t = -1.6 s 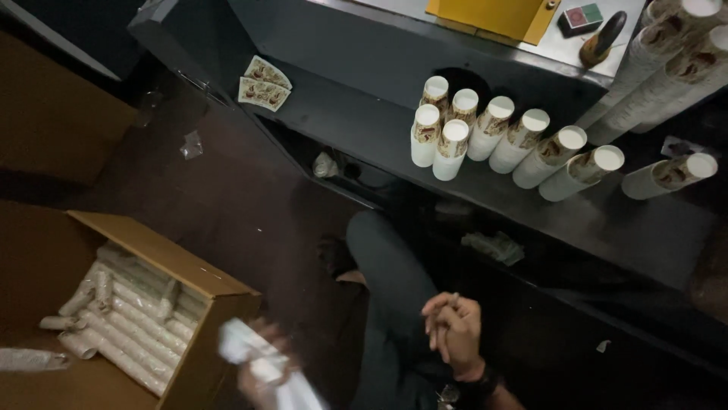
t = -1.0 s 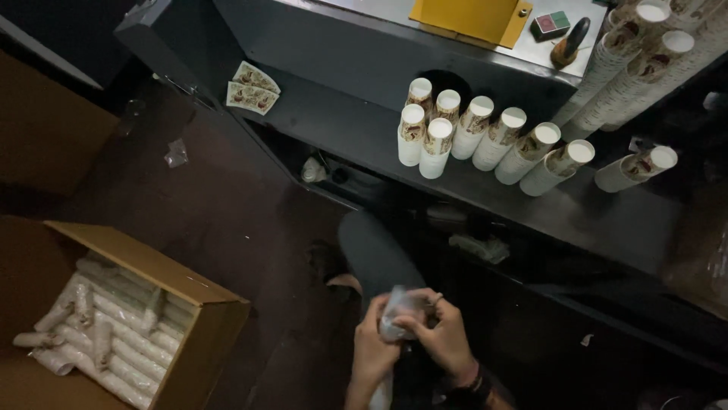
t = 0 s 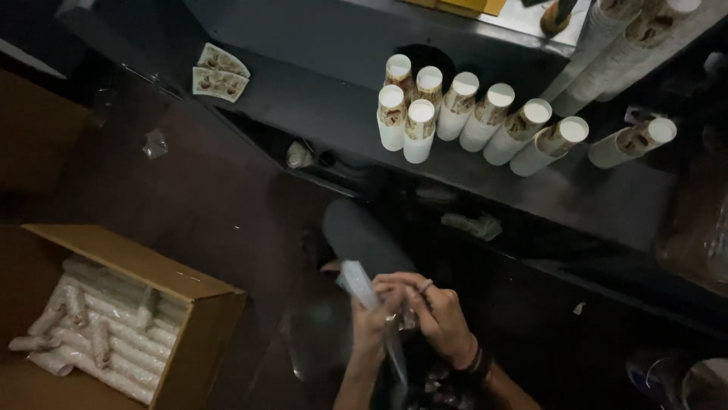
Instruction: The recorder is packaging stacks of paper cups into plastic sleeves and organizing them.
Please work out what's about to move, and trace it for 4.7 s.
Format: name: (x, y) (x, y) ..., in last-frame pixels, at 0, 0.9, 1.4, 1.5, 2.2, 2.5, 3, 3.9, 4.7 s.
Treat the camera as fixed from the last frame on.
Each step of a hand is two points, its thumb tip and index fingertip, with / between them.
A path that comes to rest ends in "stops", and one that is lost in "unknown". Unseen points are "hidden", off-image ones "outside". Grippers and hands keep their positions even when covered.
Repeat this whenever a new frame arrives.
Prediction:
bundle of clear plastic sleeves: (378, 319) (395, 317) (470, 248) (502, 214) (459, 266) (410, 302) (371, 341) (361, 325) (377, 337)
short stack of paper cups: (548, 146) (548, 146) (548, 146) (548, 146) (468, 257) (384, 378) (398, 364) hidden hidden
single clear plastic sleeve: (403, 319) (395, 371) (496, 285) (543, 219) (459, 264) (390, 372) (398, 361) hidden hidden
left hand: (403, 294)/(403, 291) (423, 303)/(421, 304) (512, 249)/(509, 255) (550, 194)/(550, 194) (477, 224)/(479, 225) (435, 313)/(433, 309) (389, 330)/(395, 325) (377, 332)/(367, 292) (398, 321)/(401, 315)
right hand: (410, 288)/(390, 280) (436, 308)/(440, 317) (540, 244)/(536, 245) (586, 171)/(584, 167) (510, 223)/(502, 225) (425, 355)/(410, 345) (410, 296)/(399, 296) (399, 311)/(400, 305) (405, 305)/(390, 299)

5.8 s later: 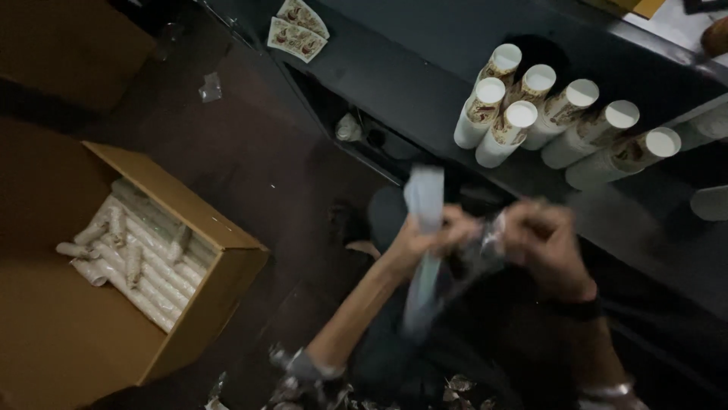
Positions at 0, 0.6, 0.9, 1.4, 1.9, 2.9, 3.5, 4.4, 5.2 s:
bundle of clear plastic sleeves: (424, 251) (457, 238) (429, 288) (390, 320) (264, 316) (448, 317) (449, 312) stops
short stack of paper cups: (506, 134) (474, 215) (411, 371) (415, 363) hidden hidden hidden hidden hidden
short stack of paper cups: (712, 203) (712, 203) (712, 203) (712, 203) (712, 203) outside outside outside (711, 218)
tall stack of paper cups: outside outside outside outside outside outside (664, 193) (646, 188) (646, 188)
single clear plastic sleeve: (469, 264) (467, 224) (417, 363) (415, 360) hidden hidden hidden hidden hidden
left hand: (466, 231)/(470, 228) (470, 192)/(476, 194) (460, 304)/(457, 297) (414, 322)/(428, 306) (254, 325)/(275, 314) (460, 261)/(479, 270) stops
right hand: (504, 234)/(499, 235) (507, 181)/(509, 172) (453, 337)/(435, 336) (413, 322)/(408, 305) outside outside (648, 197)/(701, 181) (698, 182)/outside (683, 217)/outside

